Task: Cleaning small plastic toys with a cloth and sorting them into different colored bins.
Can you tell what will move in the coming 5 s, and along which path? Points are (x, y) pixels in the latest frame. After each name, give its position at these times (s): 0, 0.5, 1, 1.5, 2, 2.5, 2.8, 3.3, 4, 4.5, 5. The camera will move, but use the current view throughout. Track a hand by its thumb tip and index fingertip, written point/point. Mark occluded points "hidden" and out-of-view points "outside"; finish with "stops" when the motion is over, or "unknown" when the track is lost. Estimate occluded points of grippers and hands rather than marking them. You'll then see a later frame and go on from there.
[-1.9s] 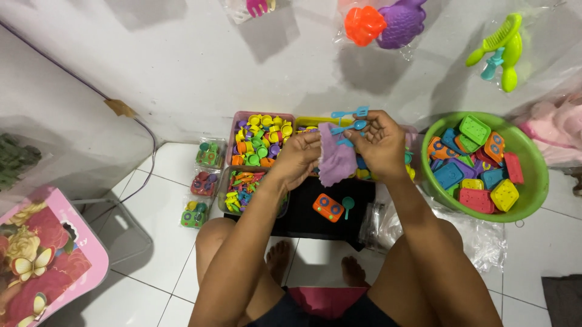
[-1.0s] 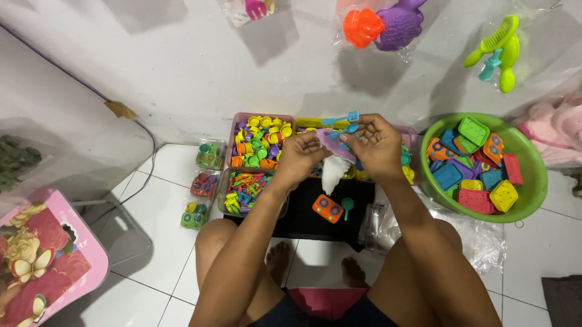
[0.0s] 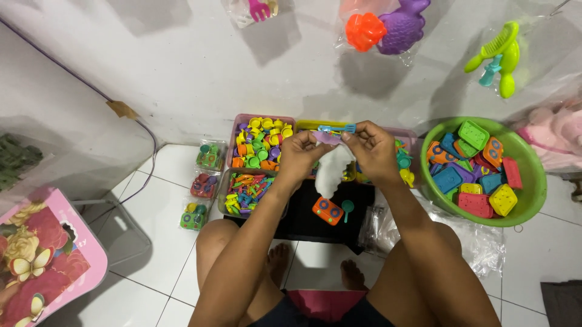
purple and white cloth: (332, 162) (340, 154) (329, 152) (327, 152) (328, 152) (327, 152) (329, 153) (327, 152) (325, 148) (329, 147) (310, 132)
blue toy utensil set: (337, 129) (346, 123) (346, 133) (352, 144) (349, 143) (347, 144) (346, 144) (346, 145) (345, 138) (350, 142) (352, 134)
left hand: (332, 147)/(321, 148) (331, 134)/(328, 139) (334, 140)/(328, 141) (335, 137)/(325, 145) (335, 136)/(328, 142) (331, 135)/(326, 141) (333, 139)/(325, 144) (328, 134)/(327, 139) (330, 144)/(328, 138) (341, 155)/(333, 136) (293, 126)/(298, 123)
right hand: (342, 135)/(345, 134) (355, 121)/(352, 128) (344, 135)/(345, 142) (351, 128)/(348, 136) (350, 129)/(347, 137) (349, 129)/(347, 138) (346, 131)/(346, 140) (347, 131)/(346, 138) (347, 138)/(349, 128) (351, 132)/(354, 126) (365, 129)/(368, 122)

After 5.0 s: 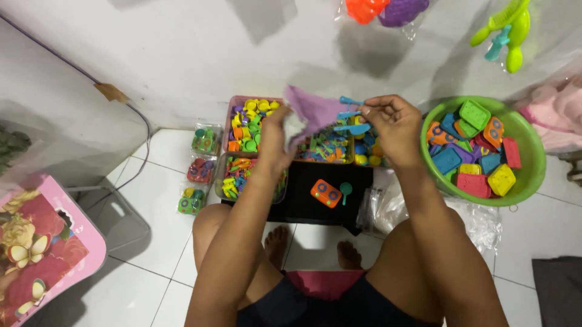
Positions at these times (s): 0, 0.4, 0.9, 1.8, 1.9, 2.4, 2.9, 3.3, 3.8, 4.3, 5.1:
purple and white cloth: (309, 113) (257, 94) (195, 102) (207, 101) (201, 105) (210, 111) (285, 132) (328, 131) (349, 134) (352, 163) (324, 202)
blue toy utensil set: (351, 115) (335, 166) (321, 184) (326, 180) stops
yellow toy cup: hidden hidden hidden hidden hidden (282, 108) (299, 117) (331, 107) (352, 117) (339, 151) (320, 201)
left hand: (291, 107)/(296, 104) (208, 96)/(232, 81) (172, 93)/(195, 78) (131, 150)/(144, 140) (158, 107)/(172, 98) (217, 102)/(226, 99) (290, 102)/(306, 97) (318, 116)/(315, 106) (337, 129)/(336, 117) (351, 148)/(348, 138) (312, 205)/(317, 197)
right hand: (365, 109)/(369, 101) (344, 156)/(336, 151) (320, 173)/(319, 172) (287, 116)/(285, 111) (283, 120)/(282, 120) (285, 112)/(289, 112) (299, 127)/(294, 105) (343, 137)/(353, 105) (359, 130)/(362, 123) (361, 147)/(364, 146) (329, 213)/(330, 216)

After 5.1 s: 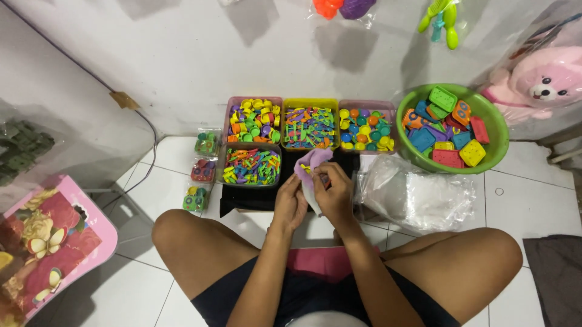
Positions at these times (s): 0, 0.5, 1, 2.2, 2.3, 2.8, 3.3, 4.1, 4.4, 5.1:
purple and white cloth: (311, 173) (308, 180) (303, 194) (301, 192) (302, 191) (307, 184) (294, 174) (297, 177) (295, 179) (299, 186)
yellow toy cup: (306, 168) (303, 177) hidden (305, 178) (306, 179) (310, 177) (298, 176) (304, 180) (300, 177) (309, 179)
left hand: (301, 175)/(304, 169) (303, 180)/(298, 169) (309, 188)/(306, 189) (308, 186)/(305, 186) (306, 187)/(304, 181) (301, 188)/(303, 184) (296, 188)/(290, 172) (301, 196)/(294, 180) (300, 193)/(291, 176) (297, 184)/(295, 176)
right hand: (314, 174)/(314, 175) (322, 170)/(321, 172) (305, 188)/(306, 174) (306, 185)/(312, 182) (307, 185)/(312, 182) (309, 182)/(316, 184) (316, 182)/(318, 178) (311, 186)/(313, 184) (310, 190)/(309, 188) (309, 185)/(310, 175)

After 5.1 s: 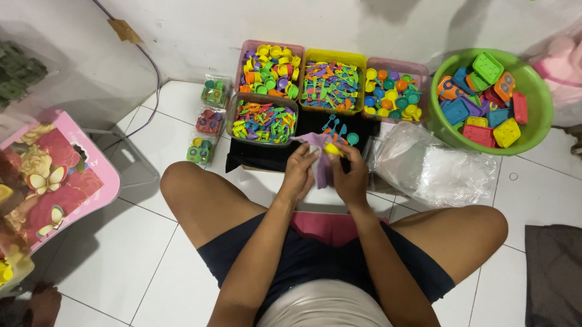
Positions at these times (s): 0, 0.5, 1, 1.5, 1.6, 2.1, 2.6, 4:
purple and white cloth: (318, 154) (314, 150) (323, 138) (317, 127) (316, 124) (316, 126) (312, 125) (319, 132)
yellow toy cup: (332, 149) (328, 156) (336, 143) (330, 127) (328, 129) (326, 124) (325, 129) (328, 130)
left hand: (317, 153)/(315, 143) (320, 155)/(316, 148) (327, 135)/(326, 129) (319, 123)/(316, 125) (321, 121)/(313, 124) (316, 122)/(313, 117) (313, 124)/(312, 118) (318, 125)/(315, 121)
right hand: (331, 155)/(334, 144) (321, 164)/(323, 144) (333, 147)/(333, 133) (321, 134)/(336, 114) (322, 135)/(330, 117) (316, 135)/(329, 111) (319, 136)/(332, 114) (316, 139)/(329, 117)

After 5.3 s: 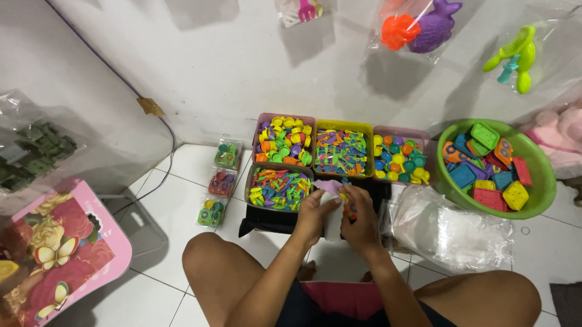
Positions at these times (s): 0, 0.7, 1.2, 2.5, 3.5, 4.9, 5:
purple and white cloth: (329, 194) (331, 195) (341, 191) (332, 191) (255, 173) (245, 174) (246, 174)
yellow toy cup: (343, 195) (339, 194) (352, 192) hidden (352, 195) (355, 191) (355, 191)
left hand: (340, 202)/(334, 194) (336, 195)/(334, 193) (348, 203)/(344, 200) (329, 192)/(334, 190) (236, 180)/(239, 169) (225, 172)/(233, 163) (226, 172)/(234, 163)
right hand: (345, 209)/(345, 184) (342, 209)/(342, 190) (343, 209)/(342, 194) (333, 196)/(344, 196) (348, 192)/(348, 188) (284, 203)/(288, 202) (288, 199)/(289, 200)

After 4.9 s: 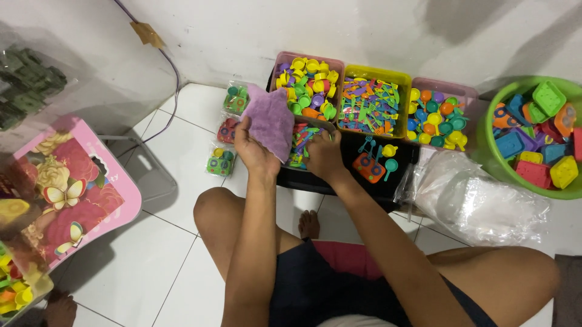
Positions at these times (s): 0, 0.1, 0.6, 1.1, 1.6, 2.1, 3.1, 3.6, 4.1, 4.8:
purple and white cloth: (269, 122) (270, 122) (307, 130) (370, 167) (364, 170) (361, 174) (356, 157) (357, 154) (361, 155) (360, 160)
green toy utensil set: hidden hidden (329, 136) (367, 173) (364, 170) (363, 167) hidden hidden hidden hidden
left hand: (246, 117)/(255, 108) (247, 117)/(257, 107) (292, 119)/(303, 117) (362, 161)/(361, 171) (360, 157)/(364, 164) (355, 165)/(356, 166) (350, 154)/(356, 159) (356, 157)/(362, 155) (356, 154)/(363, 156) (367, 151)/(371, 164)
right hand: (305, 155)/(310, 154) (309, 151)/(311, 152) (333, 140)/(333, 138) (370, 179)/(371, 174) (369, 170)/(369, 158) (377, 163)/(377, 156) (359, 171)/(353, 166) (372, 162)/(367, 160) (361, 163)/(360, 163) (365, 163)/(361, 162)

